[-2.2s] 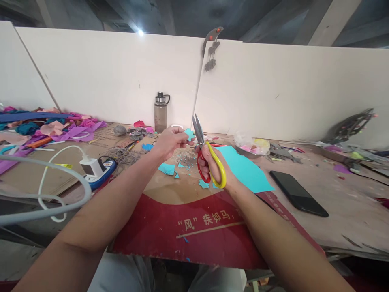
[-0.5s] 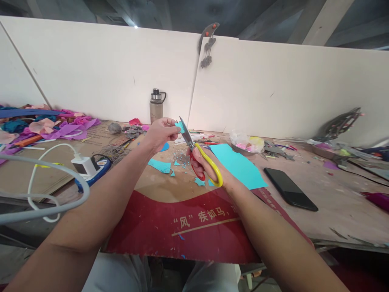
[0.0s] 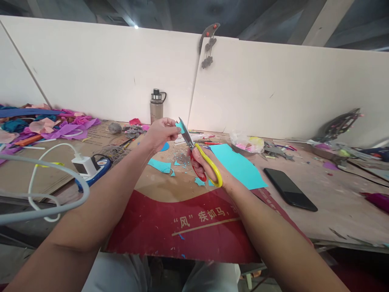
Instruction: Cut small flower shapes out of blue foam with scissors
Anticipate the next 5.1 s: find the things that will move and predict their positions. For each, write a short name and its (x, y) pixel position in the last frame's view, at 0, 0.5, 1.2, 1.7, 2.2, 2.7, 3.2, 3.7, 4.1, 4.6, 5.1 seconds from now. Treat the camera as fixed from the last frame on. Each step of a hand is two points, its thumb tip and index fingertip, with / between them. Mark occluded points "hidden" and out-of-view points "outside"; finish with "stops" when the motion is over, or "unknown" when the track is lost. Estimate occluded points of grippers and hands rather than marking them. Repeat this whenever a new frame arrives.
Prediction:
left hand: (183, 131)/(175, 125) (185, 127)/(175, 127) (186, 128)/(178, 130) (186, 129)/(179, 131) (188, 131)/(182, 132) (190, 132)/(183, 134) (185, 130)/(174, 129) (182, 131)/(174, 132) (181, 131)/(174, 132) stops

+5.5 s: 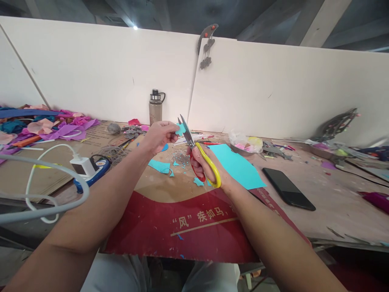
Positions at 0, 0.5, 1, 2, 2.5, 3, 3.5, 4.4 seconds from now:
scissors with red and yellow handles: (193, 148) (194, 147) (195, 146) (193, 147) (194, 146) (202, 143) (214, 138) (195, 146)
small blue foam flower cutout: (181, 129) (183, 130) (186, 129) (178, 127) (178, 126) (182, 127) (196, 142) (183, 130)
left hand: (182, 129)/(176, 131) (185, 130)/(177, 133) (189, 130)/(182, 134) (181, 129)/(172, 130) (180, 128)/(173, 129) (185, 129)/(180, 124) (196, 143)/(191, 138) (188, 132)/(179, 131)
right hand: (190, 145)/(192, 156) (191, 144)/(190, 155) (192, 142)/(192, 153) (191, 145)/(190, 155) (191, 144)/(191, 154) (194, 139)/(197, 148) (198, 141)/(203, 136) (188, 146)/(193, 154)

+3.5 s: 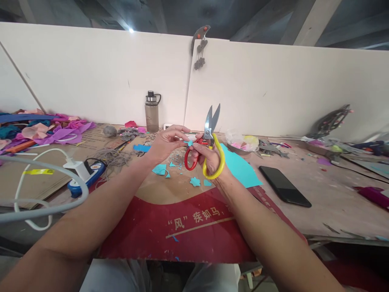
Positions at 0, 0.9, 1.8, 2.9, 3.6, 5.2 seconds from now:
scissors with red and yellow handles: (208, 139) (189, 147) (187, 148) (189, 147) (190, 146) (196, 141)
small blue foam flower cutout: (190, 143) (177, 132) (176, 133) (178, 132) (181, 132) (177, 130)
left hand: (191, 144)/(185, 139) (183, 133)/(174, 132) (180, 136)/(169, 125) (184, 134)/(173, 129) (187, 132)/(175, 136) (184, 134)/(174, 135)
right hand: (192, 141)/(198, 137) (182, 147)/(188, 155) (181, 147)/(190, 157) (184, 146)/(190, 155) (183, 144)/(189, 153) (190, 141)/(191, 151)

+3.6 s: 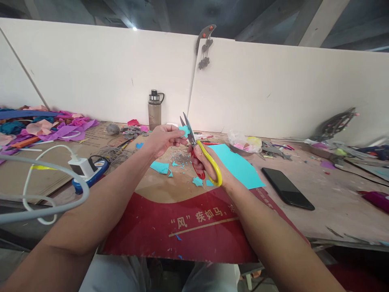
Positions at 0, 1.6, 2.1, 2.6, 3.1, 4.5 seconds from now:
small blue foam flower cutout: (185, 131) (182, 129) (181, 132) (181, 132) (180, 132) (178, 126)
left hand: (191, 132)/(179, 135) (188, 133)/(178, 134) (183, 134)/(177, 135) (182, 134)/(176, 135) (183, 135)/(176, 135) (183, 129)/(175, 131)
right hand: (188, 144)/(193, 153) (195, 140)/(194, 150) (189, 146)/(191, 154) (188, 146)/(193, 155) (189, 148)/(193, 155) (192, 140)/(194, 147)

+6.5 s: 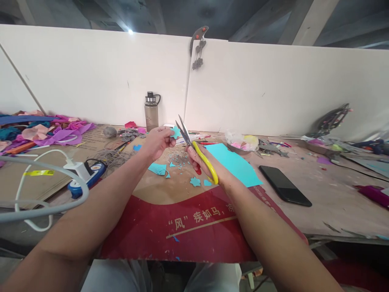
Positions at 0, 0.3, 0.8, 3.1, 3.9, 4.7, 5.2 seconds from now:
scissors with red and yellow handles: (190, 145) (188, 147) (190, 146) hidden (192, 145) (212, 138) (192, 145)
small blue foam flower cutout: (176, 131) (176, 132) (176, 131) (178, 130) (177, 129) (195, 143) (177, 134)
left hand: (178, 133)/(171, 135) (177, 134)/(170, 135) (177, 132)/(169, 134) (181, 132)/(172, 135) (182, 132)/(173, 130) (197, 144)/(191, 146) (182, 135)/(169, 137)

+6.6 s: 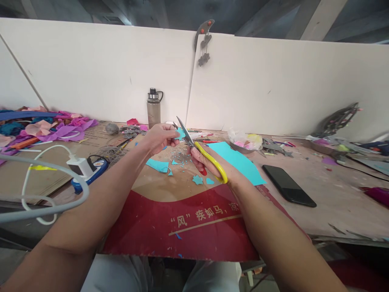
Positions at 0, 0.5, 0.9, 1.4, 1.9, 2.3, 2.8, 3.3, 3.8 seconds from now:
scissors with red and yellow handles: (192, 145) (192, 145) (193, 145) (202, 139) (201, 140) (211, 137) (214, 136) (210, 138) (216, 138)
small blue foam flower cutout: (181, 134) (180, 134) (180, 133) (179, 131) (182, 129) (194, 143) (196, 142) (193, 145) (197, 140)
left hand: (185, 136)/(174, 135) (183, 135)/(174, 135) (185, 136)/(176, 133) (185, 128)/(175, 130) (185, 131)/(178, 132) (194, 139)/(188, 145) (193, 134)/(190, 145) (195, 137)/(190, 141) (199, 144)/(193, 146)
right hand: (189, 149)/(194, 156) (187, 149)/(195, 157) (187, 147)/(195, 156) (196, 136)/(196, 146) (192, 139)/(195, 146) (196, 143)/(200, 138) (199, 143)/(203, 137) (196, 146)/(199, 139) (200, 141)/(205, 136)

